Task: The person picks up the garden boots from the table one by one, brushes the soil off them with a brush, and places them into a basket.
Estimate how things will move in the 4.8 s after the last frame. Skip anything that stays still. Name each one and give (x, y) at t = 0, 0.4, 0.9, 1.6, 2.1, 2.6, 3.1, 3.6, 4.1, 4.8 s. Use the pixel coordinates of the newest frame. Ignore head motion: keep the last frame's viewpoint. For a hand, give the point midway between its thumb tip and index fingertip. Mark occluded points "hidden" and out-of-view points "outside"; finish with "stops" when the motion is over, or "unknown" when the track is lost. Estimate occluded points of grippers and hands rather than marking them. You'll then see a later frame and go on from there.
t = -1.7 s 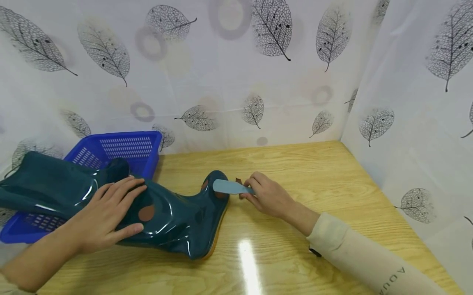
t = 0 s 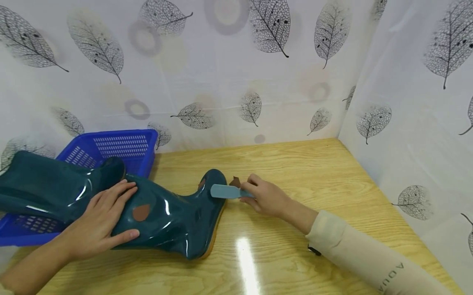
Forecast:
light blue brush: (231, 193) (235, 191) (231, 188) (230, 190) (238, 189) (224, 190) (235, 190) (240, 190) (230, 189) (243, 191)
right hand: (240, 197) (244, 196) (241, 193) (239, 195) (248, 193) (236, 194) (246, 195) (250, 195) (240, 195) (253, 196)

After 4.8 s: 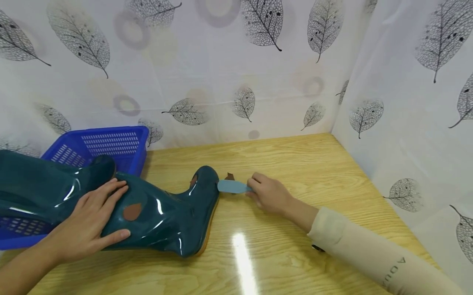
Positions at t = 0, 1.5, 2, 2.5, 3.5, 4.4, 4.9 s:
dark green rubber boot: hidden (159, 216) (161, 213) (167, 209) (175, 206) stops
light blue brush: (237, 188) (214, 186) (214, 186) (212, 186) (204, 199) (208, 192) (184, 195)
right hand: (247, 193) (225, 192) (225, 191) (223, 190) (216, 200) (218, 195) (201, 197)

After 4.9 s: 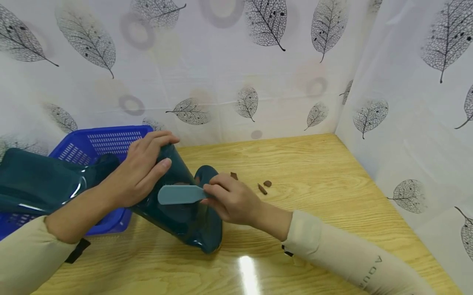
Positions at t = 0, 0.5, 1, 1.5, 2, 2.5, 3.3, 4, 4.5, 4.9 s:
light blue brush: (187, 194) (200, 192) (211, 191) (199, 190) (207, 190) (209, 187) (214, 188) (211, 190) (211, 192) (196, 193)
right hand: (204, 196) (214, 194) (223, 194) (212, 194) (221, 194) (223, 193) (228, 193) (225, 195) (224, 196) (213, 196)

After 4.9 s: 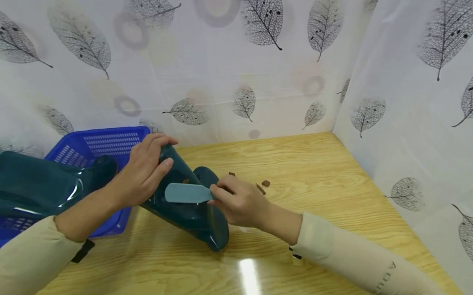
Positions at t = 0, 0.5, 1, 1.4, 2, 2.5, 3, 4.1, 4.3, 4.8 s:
dark green rubber boot: (186, 204) (186, 203) (186, 204) (185, 204) (187, 203) (187, 203) (185, 204) (184, 202) (174, 200) (149, 184)
light blue brush: (193, 194) (216, 198) (184, 198) (203, 194) (210, 203) (202, 212) (219, 196) (245, 177) (246, 175) (251, 170)
left hand: (172, 151) (173, 151) (173, 151) (172, 151) (174, 150) (176, 149) (175, 150) (167, 163) (158, 161) (130, 149)
right hand: (210, 197) (229, 200) (202, 201) (217, 197) (225, 205) (217, 214) (232, 200) (255, 184) (256, 183) (261, 180)

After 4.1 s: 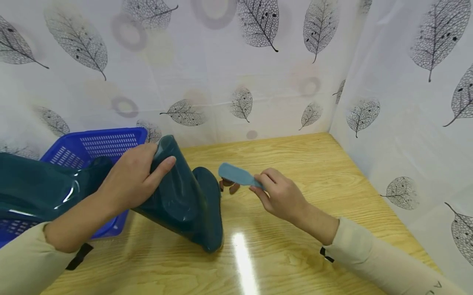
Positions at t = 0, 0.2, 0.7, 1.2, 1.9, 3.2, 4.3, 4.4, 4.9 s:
dark green rubber boot: (181, 202) (171, 200) (146, 184) (177, 206) (194, 190) (188, 213) (180, 221) stops
light blue brush: (242, 177) (243, 175) (248, 170) (252, 167) (251, 170) (246, 180) (246, 191) (247, 192) (247, 197)
left hand: (165, 164) (155, 161) (128, 149) (152, 161) (173, 164) (164, 192) (172, 195) (174, 194) (178, 190)
right hand: (252, 184) (253, 183) (258, 180) (261, 176) (260, 178) (255, 188) (256, 199) (256, 200) (256, 203)

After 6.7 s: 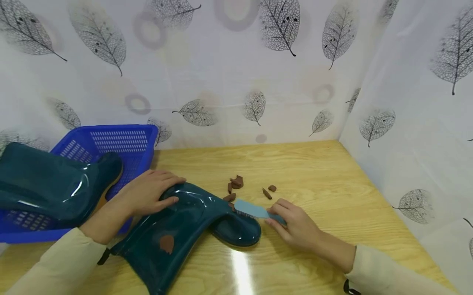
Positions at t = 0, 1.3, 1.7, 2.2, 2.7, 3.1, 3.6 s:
light blue brush: (258, 211) (253, 211) (244, 206) (238, 203) (253, 202) (256, 211) (246, 207)
right hand: (265, 220) (260, 220) (252, 214) (245, 211) (261, 210) (265, 219) (254, 215)

